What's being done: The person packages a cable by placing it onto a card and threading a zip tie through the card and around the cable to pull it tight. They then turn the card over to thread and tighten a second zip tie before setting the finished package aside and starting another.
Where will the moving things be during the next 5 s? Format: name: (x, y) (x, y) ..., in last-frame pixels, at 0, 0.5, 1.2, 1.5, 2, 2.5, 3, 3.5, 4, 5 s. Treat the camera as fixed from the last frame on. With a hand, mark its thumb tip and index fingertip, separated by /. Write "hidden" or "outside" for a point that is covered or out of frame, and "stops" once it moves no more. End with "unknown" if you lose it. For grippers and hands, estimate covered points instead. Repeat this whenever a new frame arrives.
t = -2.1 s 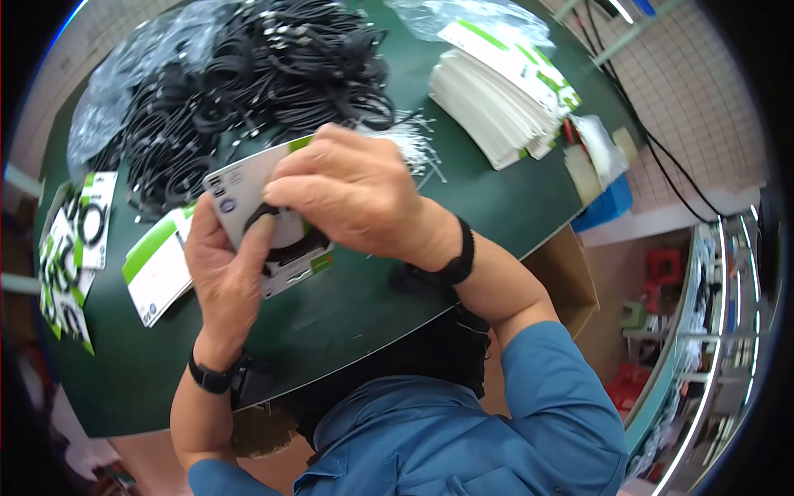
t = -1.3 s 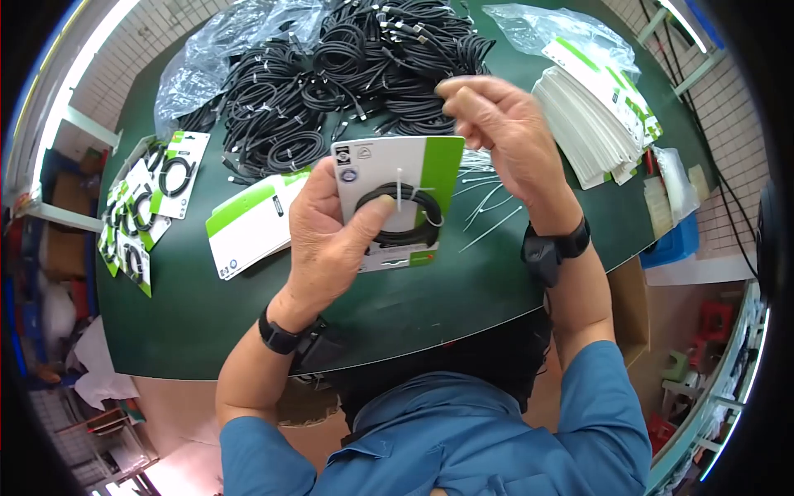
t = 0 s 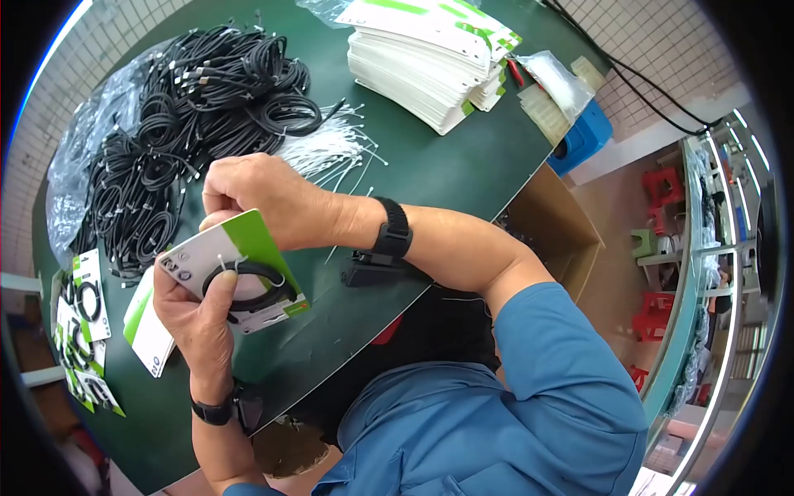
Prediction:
green and white packaging card: (236, 273) (225, 269) (221, 253) (222, 238) (219, 216) (215, 222) (211, 217) (209, 202) (160, 184) (68, 313)
coiled black cable: (246, 285) (236, 282) (225, 255) (224, 235) (215, 210) (212, 211) (204, 214) (202, 208) (153, 177) (67, 316)
left hand: (226, 272)/(198, 253) (204, 269)/(177, 259) (163, 253)/(158, 231) (168, 242)/(161, 223) (221, 257)/(181, 233) (229, 258)/(214, 244) (225, 259)/(213, 244) (194, 250)/(189, 223) (157, 256)/(148, 235) (169, 243)/(156, 232)
right hand: (210, 229)/(227, 212) (204, 180)/(214, 171) (196, 262)/(195, 251) (198, 240)/(199, 232) (200, 201)/(198, 202) (206, 178)/(196, 215) (197, 215)/(193, 212) (199, 196)/(195, 188) (222, 117)/(204, 124) (221, 136)/(208, 163)

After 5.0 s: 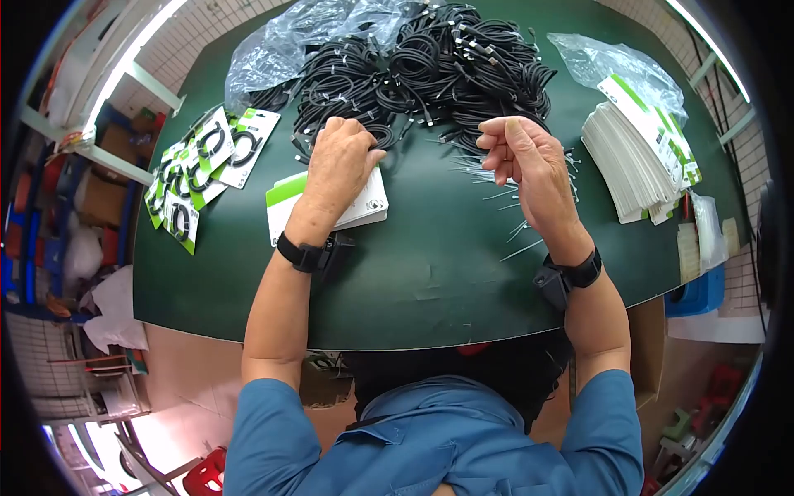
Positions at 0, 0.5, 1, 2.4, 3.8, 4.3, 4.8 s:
coiled black cable: (370, 131) (427, 144) (436, 157) (425, 170) (437, 209) (436, 192) (435, 166)
left hand: (380, 156)/(374, 140) (439, 175)/(429, 158) (443, 188)/(440, 168) (363, 130)/(415, 127) (436, 215)/(440, 203) (435, 196)/(434, 151) (468, 226)/(471, 153)
right hand: (513, 119)/(482, 127) (469, 153)/(447, 160) (460, 165)/(442, 176) (464, 150)/(426, 158) (449, 220)/(454, 233) (450, 202)/(457, 216) (455, 162)/(442, 188)

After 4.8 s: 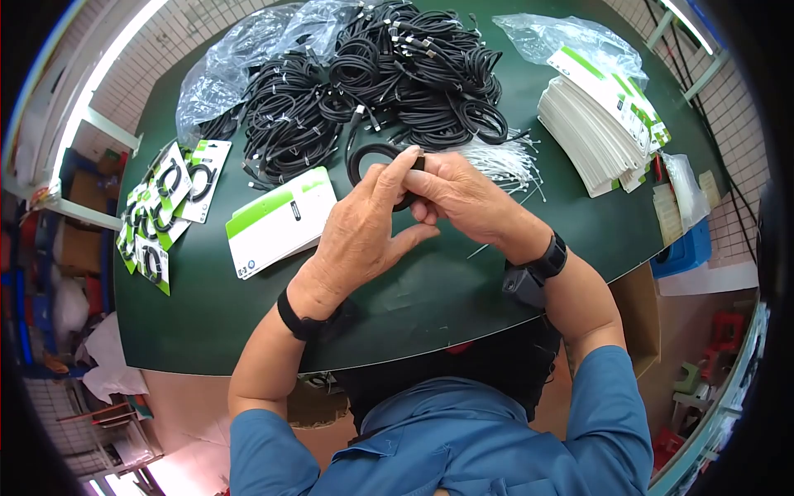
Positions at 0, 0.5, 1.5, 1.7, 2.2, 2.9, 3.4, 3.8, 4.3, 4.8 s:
coiled black cable: (380, 174) (383, 167) (417, 200) (417, 200) (411, 194) (402, 156) (403, 140) (424, 108) (415, 129) (467, 94)
green and white packaging card: (282, 221) (282, 221) (282, 221) (282, 221) (282, 221) (288, 217) (295, 197) (380, 188) (420, 189) (427, 174)
left hand: (425, 230)/(415, 154) (417, 208)/(415, 179) (414, 233)/(421, 222) (409, 232)/(420, 223) (396, 234)/(403, 223) (306, 252)/(303, 179) (315, 226)/(317, 158) (357, 199)/(362, 185) (406, 199)/(404, 189) (415, 204)/(412, 178)
right hand: (399, 166)/(391, 195) (413, 172)/(404, 143) (420, 239)/(419, 215) (425, 240)/(418, 208) (421, 216)/(414, 200) (412, 195)/(408, 177) (419, 180)/(413, 159) (423, 156)/(428, 133) (409, 172)/(415, 151) (437, 132)/(454, 119)

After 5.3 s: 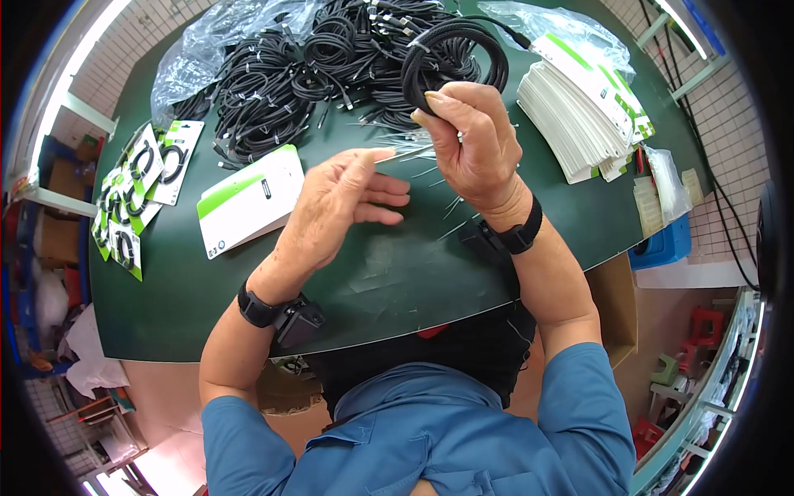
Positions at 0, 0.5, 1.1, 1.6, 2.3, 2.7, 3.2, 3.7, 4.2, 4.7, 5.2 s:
coiled black cable: (454, 67) (387, 108) (354, 138) (361, 127) (368, 124) (374, 134) (372, 139) (358, 154) (356, 161) (363, 162) (363, 162)
green and white packaging card: (403, 154) (365, 146) (296, 110) (290, 113) (338, 138) (365, 154) (361, 154) (356, 177) (354, 188) (360, 185) (359, 180)
left hand: (373, 158)/(388, 150) (356, 157)/(349, 117) (291, 145)/(269, 100) (288, 143)/(227, 84) (339, 163)/(344, 140) (355, 173)/(370, 154) (351, 181)/(373, 176) (353, 161)/(365, 165) (346, 158)/(360, 166) (354, 159)/(361, 167) (357, 168)/(355, 160)
right hand: (413, 108)/(432, 97) (388, 152)/(388, 128) (354, 184)/(357, 163) (358, 176)/(361, 156) (373, 164)/(370, 145) (375, 170)/(374, 152) (374, 175)/(371, 158) (363, 193)/(361, 177) (374, 200)/(359, 182) (382, 202)/(370, 188) (380, 197)/(370, 183)

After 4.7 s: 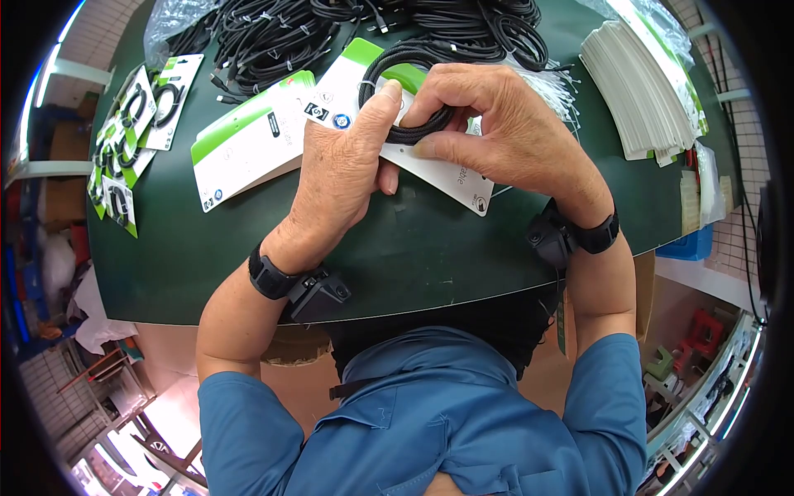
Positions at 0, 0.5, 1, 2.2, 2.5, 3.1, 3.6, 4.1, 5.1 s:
coiled black cable: (407, 94) (407, 95) (309, 43) (396, 108) (451, 175) hidden hidden hidden hidden
green and white packaging card: (403, 124) (400, 118) (341, 61) (395, 111) (441, 150) (447, 177) (445, 181) (445, 187) (459, 230)
white zip tie: hidden hidden hidden (552, 17) (547, 17) (521, 6) (460, 33) (458, 40) (504, 124)
left hand: (396, 89)/(401, 100) (399, 101)/(394, 91) (303, 48)/(295, 37) (373, 98)/(351, 76) (436, 180)/(425, 126) (407, 184)/(452, 154) (398, 193)/(443, 164) (408, 198)/(454, 166) (403, 227)/(459, 204)
right hand: (428, 149)/(415, 129) (427, 143)/(415, 123) (492, 95)/(495, 85) outside outside/(541, 1) (509, 23)/(492, 5) (478, 52)/(469, 57) (477, 50)/(465, 39) (452, 148)/(455, 137)

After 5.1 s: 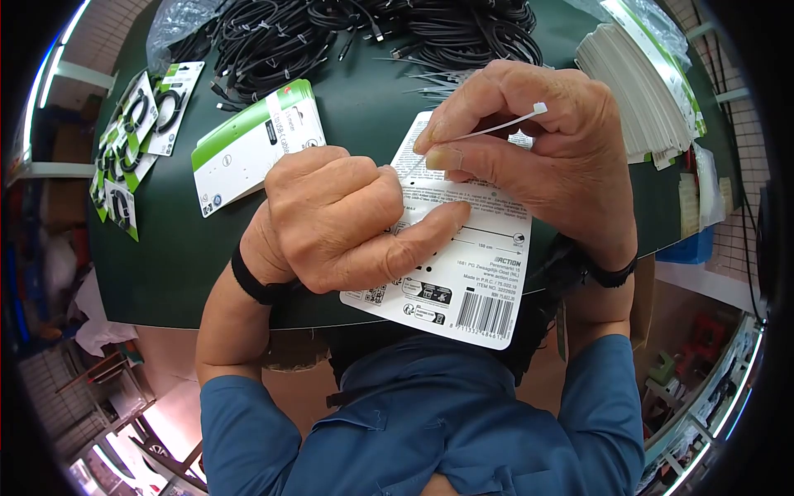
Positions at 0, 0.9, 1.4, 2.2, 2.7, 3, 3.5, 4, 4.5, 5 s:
coiled black cable: hidden hidden (347, 55) (355, 57) (360, 55) (363, 56) (374, 59) (363, 50) stops
green and white packaging card: (449, 236) (447, 250) (362, 56) (359, 58) (362, 58) (360, 58) (368, 59) (359, 54) stops
white zip tie: (490, 129) (442, 140) (362, 145) (364, 161) (365, 171) (392, 167) (381, 162) (375, 184) (360, 197) (362, 199)
left hand: (395, 233)/(448, 210) (412, 227)/(450, 200) (342, 63)/(324, 49) (349, 73)/(329, 58) (355, 78)/(332, 63) (361, 78)/(339, 62) (358, 73)/(337, 54) (353, 67)/(321, 41) (354, 66)/(322, 40) (348, 67)/(316, 40)
right hand: (439, 154)/(441, 143) (435, 178)/(425, 154) (457, 78)/(477, 44) (385, 146)/(377, 136) (379, 152)/(370, 142) (381, 129)/(380, 117) (384, 135)/(384, 126) (384, 163)/(375, 145) (366, 196)/(368, 182) (362, 204)/(367, 189)

